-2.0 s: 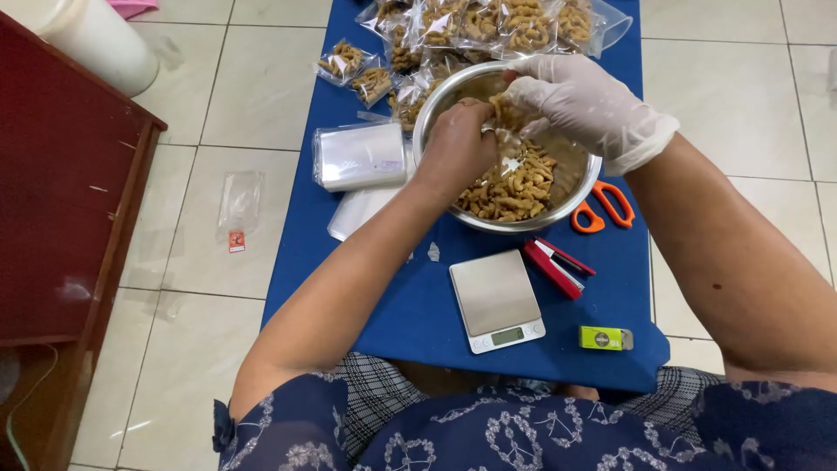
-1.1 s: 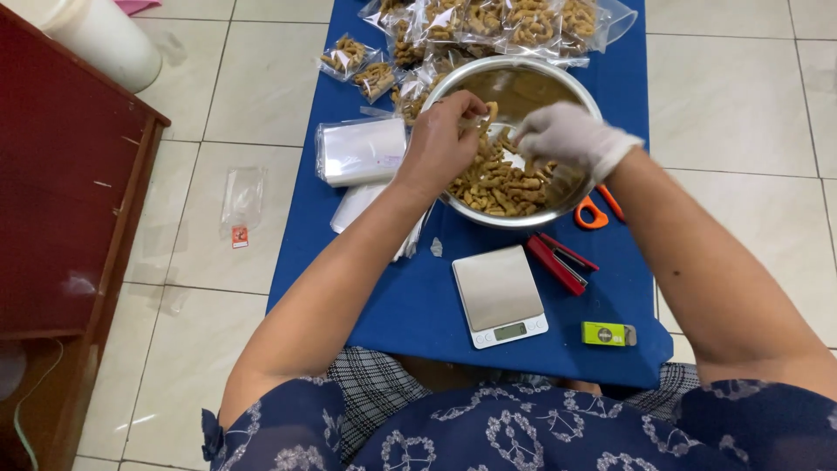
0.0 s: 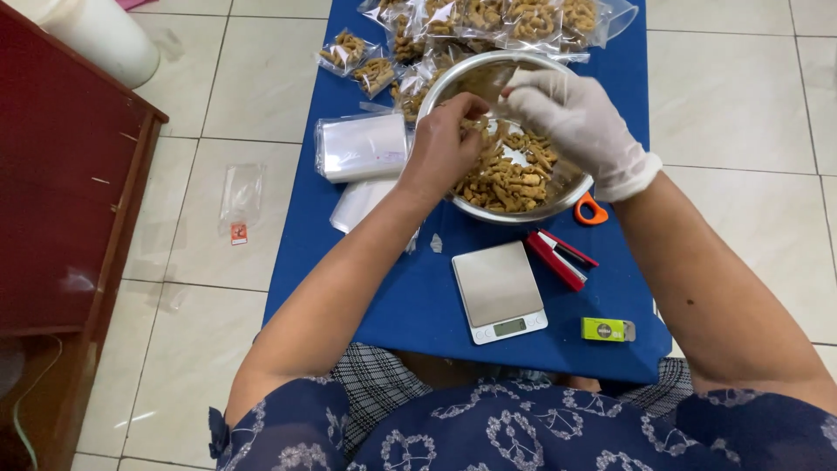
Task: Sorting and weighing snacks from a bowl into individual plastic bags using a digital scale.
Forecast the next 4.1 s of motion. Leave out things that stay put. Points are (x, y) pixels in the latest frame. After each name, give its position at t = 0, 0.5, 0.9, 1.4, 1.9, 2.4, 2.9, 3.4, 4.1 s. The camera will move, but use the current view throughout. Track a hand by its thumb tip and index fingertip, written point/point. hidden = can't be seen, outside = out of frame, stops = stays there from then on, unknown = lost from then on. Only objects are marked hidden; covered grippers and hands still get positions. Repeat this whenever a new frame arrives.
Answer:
clear plastic snack bag: (494, 133) (521, 190) (547, 229) (560, 256) (548, 270) (525, 282) (503, 284) stops
left hand: (472, 131)/(487, 109) (532, 149)/(518, 111) (537, 256)/(551, 226) (555, 282)/(561, 260) (550, 274)/(553, 256) (449, 199)/(452, 177) (387, 178)/(392, 167) (376, 177)/(383, 170) (447, 229)/(449, 231)
right hand: (515, 99)/(499, 105) (540, 167)/(551, 157) (601, 202)/(595, 158) (575, 237)/(572, 192) (579, 231)/(563, 203) (533, 250)/(530, 246) (591, 210)/(599, 206) (602, 206)/(602, 201) (565, 232)/(562, 228)

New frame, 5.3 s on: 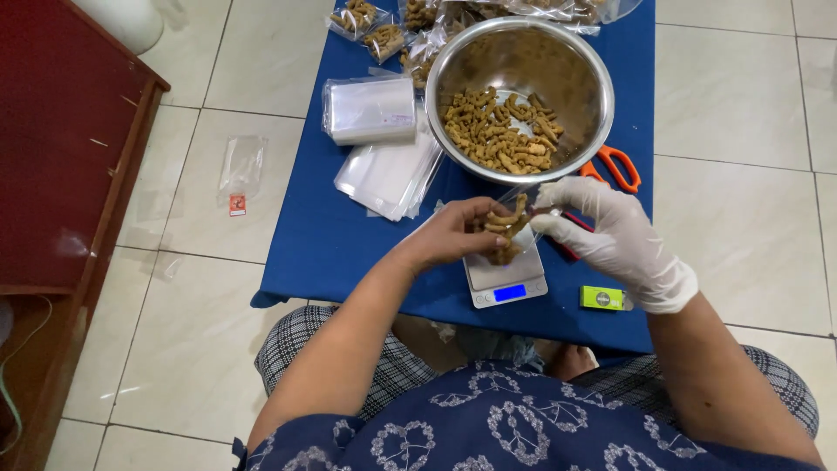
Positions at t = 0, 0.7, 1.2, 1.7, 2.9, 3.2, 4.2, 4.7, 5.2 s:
clear plastic snack bag: (505, 230) (507, 233) (501, 236) (508, 243) (496, 252) (496, 252) (519, 245) (514, 245) (503, 250)
left hand: (512, 246)/(519, 219) (514, 234)/(521, 222) (504, 228)/(507, 221) (524, 240)/(525, 227) (441, 171)/(443, 167) (454, 192)/(457, 187) (534, 252)/(534, 227) (524, 212)/(530, 191) (508, 195)/(515, 190)
right hand: (529, 222)/(532, 201) (527, 235)/(521, 209) (532, 210)/(540, 195) (525, 219)/(522, 207) (544, 198)/(554, 185) (517, 208)/(528, 189) (540, 207)/(549, 181) (523, 222)/(519, 219) (529, 207)/(533, 173)

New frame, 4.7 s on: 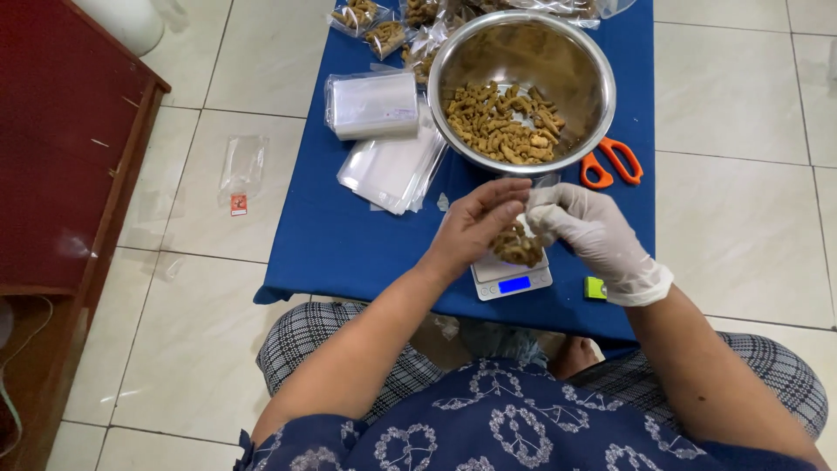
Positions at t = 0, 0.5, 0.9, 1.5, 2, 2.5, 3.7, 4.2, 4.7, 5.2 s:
clear plastic snack bag: (518, 237) (507, 242) (518, 248) (513, 251) (512, 251) (521, 248) (511, 239) (511, 241) (506, 240) (544, 252)
red stapler: (566, 221) (566, 221) (566, 221) (566, 221) (566, 221) (566, 221) (566, 221) (566, 221) (592, 218) (622, 204)
left hand: (527, 202)/(533, 183) (511, 187)/(517, 182) (505, 195)/(526, 189) (516, 200)/(524, 195) (513, 201)/(523, 199) (502, 199)/(525, 185) (513, 199)/(516, 197) (510, 202)/(515, 202) (506, 207)/(510, 207) (552, 229)/(554, 228)
right hand: (527, 212)/(522, 210) (532, 197)/(535, 165) (541, 202)/(535, 184) (549, 214)/(529, 199) (534, 215)/(530, 198) (545, 209)/(539, 195) (549, 212)/(556, 182) (558, 188)/(562, 178) (564, 211)/(568, 196) (617, 149)/(600, 159)

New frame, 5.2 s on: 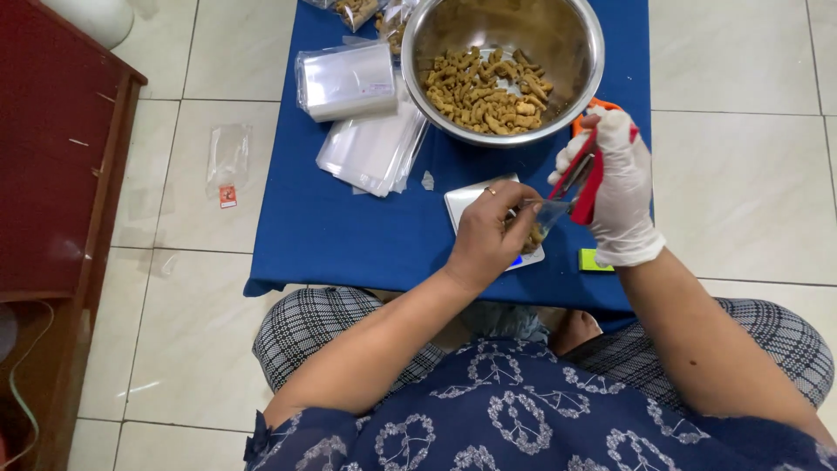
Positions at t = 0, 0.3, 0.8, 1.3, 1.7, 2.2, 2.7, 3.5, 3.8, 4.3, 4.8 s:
clear plastic snack bag: (531, 228) (539, 233) (545, 223) (551, 242) (545, 221) (463, 97) hidden hidden hidden hidden hidden
red stapler: (588, 174) (585, 175) (593, 174) (581, 185) (627, 154) (555, 163) (559, 164) (556, 180) stops
clear plastic snack bag: hidden hidden hidden hidden hidden hidden hidden hidden hidden (368, 151) (464, 193)
left hand: (536, 203)/(539, 202) (548, 206)/(550, 206) (546, 237)/(542, 215) (556, 257)/(552, 235) (545, 239)/(539, 205) (453, 119)/(449, 96) outside (399, 169)/(392, 135) (397, 163)/(382, 138) (398, 161)/(382, 134) (462, 164)/(467, 175)
right hand: (602, 111)/(586, 124) (597, 117)/(586, 116) (601, 114)/(587, 109) (590, 125)/(568, 127) (678, 83)/(626, 98) (536, 172)/(568, 163) (538, 172)/(566, 161) (541, 178)/(564, 161) (540, 179)/(564, 166) (537, 181)/(565, 163) (510, 208)/(538, 113)

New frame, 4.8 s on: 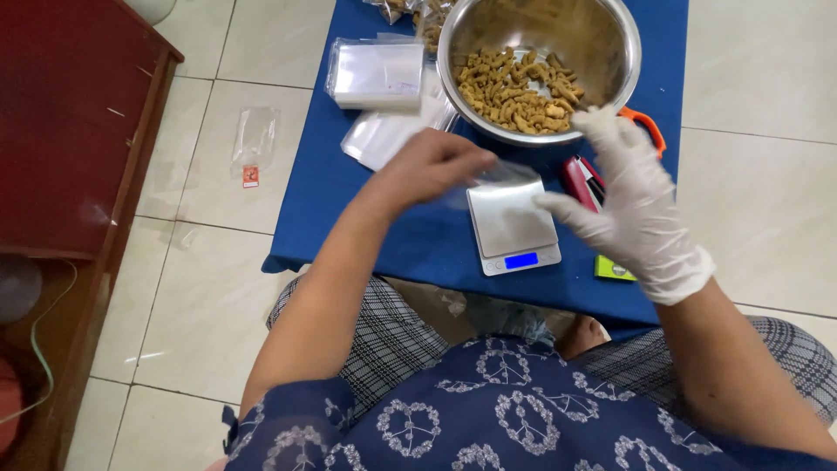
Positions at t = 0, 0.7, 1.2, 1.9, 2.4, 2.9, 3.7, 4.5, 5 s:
clear plastic snack bag: (490, 186) (529, 154) (542, 186) (537, 251) (540, 179) (551, 120) (558, 66) (558, 68) (533, 85)
left hand: (492, 156)/(494, 169) (523, 137)/(518, 149) (538, 175)/(533, 182) (541, 206)/(532, 218) (553, 126)/(546, 121) (542, 49)/(550, 44) (536, 30)/(550, 22) (541, 55)/(529, 55) (518, 40)/(535, 25)
right hand: (538, 201)/(575, 109) (556, 173)/(558, 142) (546, 187)/(558, 142) (551, 217)/(566, 218) (568, 135)/(573, 127) (576, 68)/(568, 65) (563, 61)/(559, 31) (573, 37)/(586, 22) (571, 47)/(569, 2)

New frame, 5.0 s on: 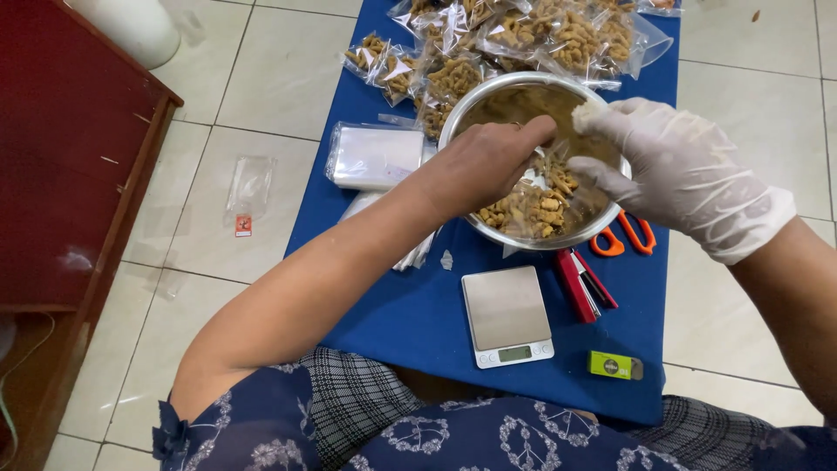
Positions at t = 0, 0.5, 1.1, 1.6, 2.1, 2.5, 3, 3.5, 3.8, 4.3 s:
clear plastic snack bag: (539, 196) (539, 204) (564, 176) (514, 121) (505, 117) (501, 113) (512, 121) (546, 140) stops
handful of brown snack sticks: hidden hidden hidden hidden hidden (485, 187) (562, 127) (569, 117) (568, 112) (563, 112)
left hand: (525, 152)/(542, 142) (545, 159)/(543, 150) (552, 165)/(539, 153) (484, 117)/(483, 127) (461, 111)/(476, 100) (457, 109)/(473, 98) (477, 122)/(490, 117) (518, 135)/(536, 132) (529, 149)/(540, 128) (514, 149)/(538, 114)
right hand: (577, 167)/(576, 125) (559, 183)/(559, 164) (577, 162)/(584, 141) (574, 116)/(558, 112) (477, 214)/(477, 163) (482, 211)/(468, 174) (560, 147)/(547, 140) (569, 134)/(548, 120) (560, 128)/(544, 119) (589, 102)/(566, 108)

